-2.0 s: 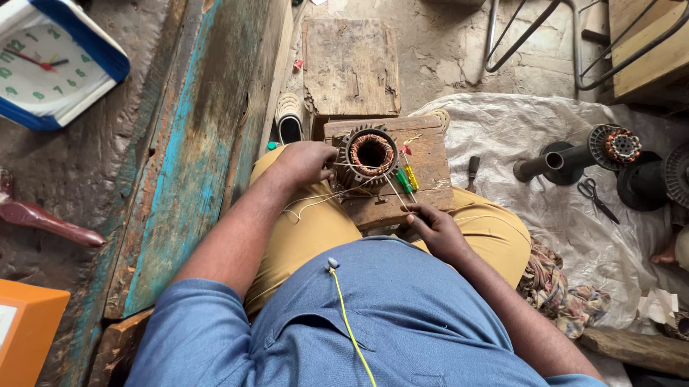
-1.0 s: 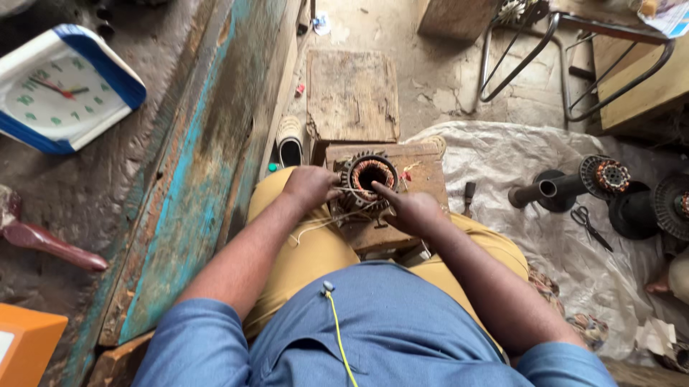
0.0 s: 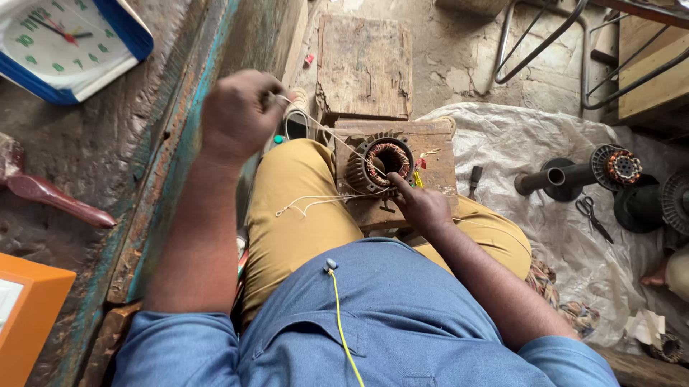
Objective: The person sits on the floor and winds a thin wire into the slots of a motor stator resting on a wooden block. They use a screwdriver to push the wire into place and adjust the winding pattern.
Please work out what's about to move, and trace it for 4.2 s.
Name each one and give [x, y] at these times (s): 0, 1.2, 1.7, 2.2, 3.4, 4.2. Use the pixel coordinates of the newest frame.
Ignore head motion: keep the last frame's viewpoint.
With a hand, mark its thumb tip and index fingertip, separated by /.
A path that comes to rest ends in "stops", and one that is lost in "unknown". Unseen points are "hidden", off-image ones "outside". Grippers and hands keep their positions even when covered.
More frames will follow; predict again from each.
white binding thread: [336, 138] [368, 150] [370, 137] [367, 148] [351, 154] [352, 100]
left hand: [292, 96]/[277, 97] [267, 96]/[290, 55] [215, 66]/[245, 52] [131, 90]/[179, 61] unknown
right hand: [397, 200]/[392, 175] [498, 246]/[502, 242] unknown

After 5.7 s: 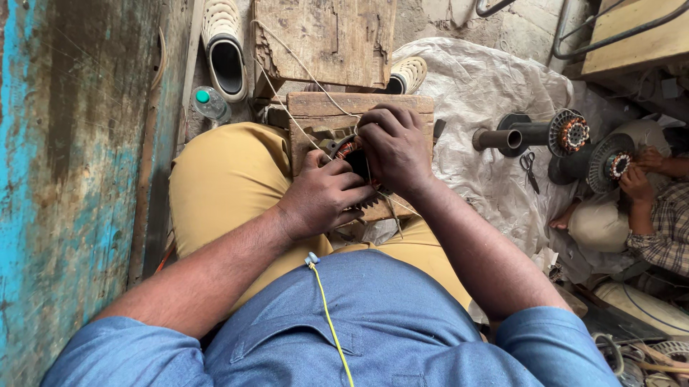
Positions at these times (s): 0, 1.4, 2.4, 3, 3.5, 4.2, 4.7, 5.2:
white binding thread: [307, 73] [351, 134] [369, 154] [388, 224] [443, 249] [465, 242] [412, 219] [383, 209]
right hand: [359, 140]/[362, 133] [401, 232]/[391, 220] [400, 239]/[388, 228] [413, 253]/[404, 254] [518, 307]/[506, 304] [629, 376]/[639, 366] [462, 260]/[473, 241] [393, 232]/[386, 217]

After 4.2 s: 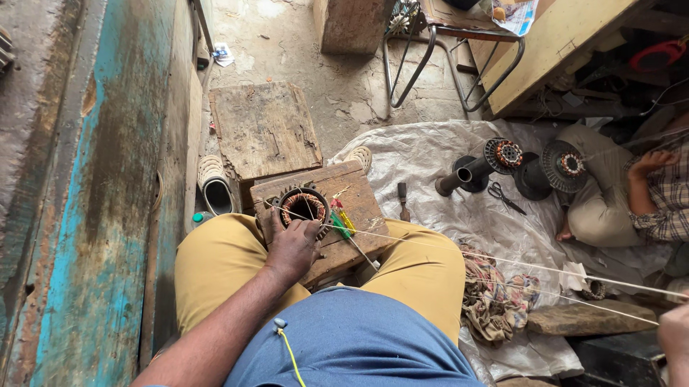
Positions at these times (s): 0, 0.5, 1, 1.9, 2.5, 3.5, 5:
white binding thread: [441, 247] [368, 235] [332, 230] [344, 236] stops
left hand: [314, 245]/[314, 227] [317, 240]/[314, 224] [317, 242]/[315, 220] [316, 242]/[314, 220] [289, 192]/[302, 169] [301, 183]/[299, 179] [303, 199]/[301, 195]
right hand: [646, 297]/[648, 284] [423, 251]/[423, 231] [346, 244]/[339, 237] [370, 253]/[367, 250] [368, 261]/[361, 252] stops

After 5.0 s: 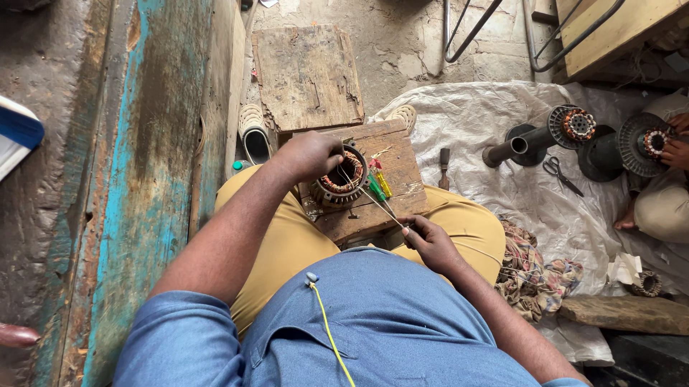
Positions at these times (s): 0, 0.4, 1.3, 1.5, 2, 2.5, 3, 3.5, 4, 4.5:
white binding thread: [377, 203] [376, 204] [378, 203] [380, 201] [383, 200] [383, 197] [378, 199] [451, 196] [489, 212] [427, 217]
left hand: [340, 161]/[338, 156] [340, 163]/[339, 153] [349, 207]/[353, 155] [350, 211]/[351, 149] [346, 212]/[352, 151] [346, 213]/[352, 152] [347, 207]/[353, 151] [346, 207]/[353, 154] [347, 207]/[353, 155] [351, 207]/[343, 170]
right hand: [404, 231]/[398, 223] [404, 230]/[398, 223] [403, 229]/[397, 223] [407, 227]/[400, 220] [413, 219]/[407, 212] [415, 212]/[410, 206] [412, 218]/[405, 218] [559, 208]/[546, 206] [666, 257]/[656, 250] [534, 237]/[534, 210]

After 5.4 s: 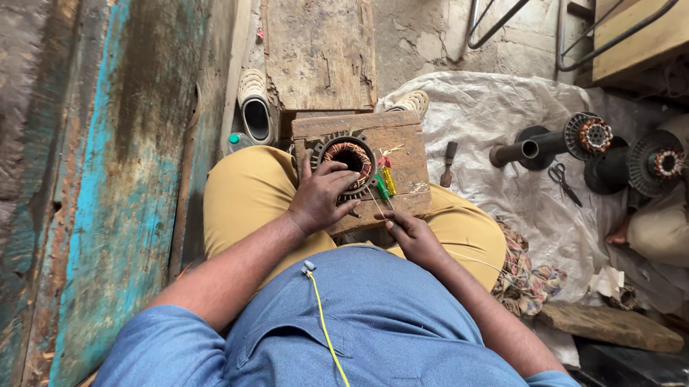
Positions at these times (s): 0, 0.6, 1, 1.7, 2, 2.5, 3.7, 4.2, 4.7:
white binding thread: [377, 205] [379, 209] [378, 208] [378, 207] [379, 208] [375, 213] [396, 237] [401, 234] [401, 231]
green-handled screwdriver: [386, 196] [386, 196] [386, 196] [386, 196] [386, 196] [386, 196] [386, 199] [405, 198] [407, 205]
left hand: [356, 205]/[356, 174] [359, 205]/[357, 179] [358, 205]/[356, 179] [358, 206]/[358, 177] [363, 209]/[358, 178] [346, 209]/[354, 183] [384, 234]/[382, 231] [379, 232]/[381, 229] [372, 226]/[379, 224]
right hand: [387, 226]/[377, 217] [388, 233]/[383, 218] [388, 234]/[384, 218] [391, 234]/[386, 220] [395, 231]/[387, 226] [393, 233]/[386, 230] [396, 230]/[405, 225] [435, 224]/[434, 227] [443, 235]/[441, 225]

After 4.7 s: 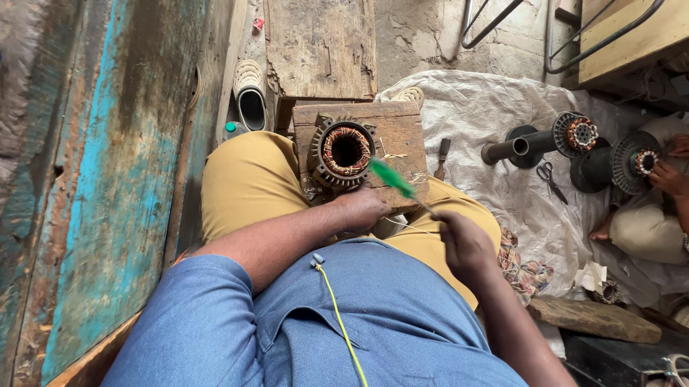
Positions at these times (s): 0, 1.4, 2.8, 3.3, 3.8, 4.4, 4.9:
green-handled screwdriver: [410, 195] [393, 178] [372, 166] [361, 135] [389, 134] [365, 173] [387, 171]
left hand: [372, 218]/[378, 216] [380, 218]/[387, 218] [392, 220]/[393, 218] [389, 217]/[392, 216] [392, 216]/[404, 211] [393, 216]/[401, 215] [391, 220]/[397, 217]
right hand: [445, 224]/[443, 214] [442, 206]/[441, 202] [397, 172]/[385, 165] [401, 174]/[389, 166] [409, 205]/[402, 194] [388, 189]/[381, 180] [406, 184]/[404, 177]

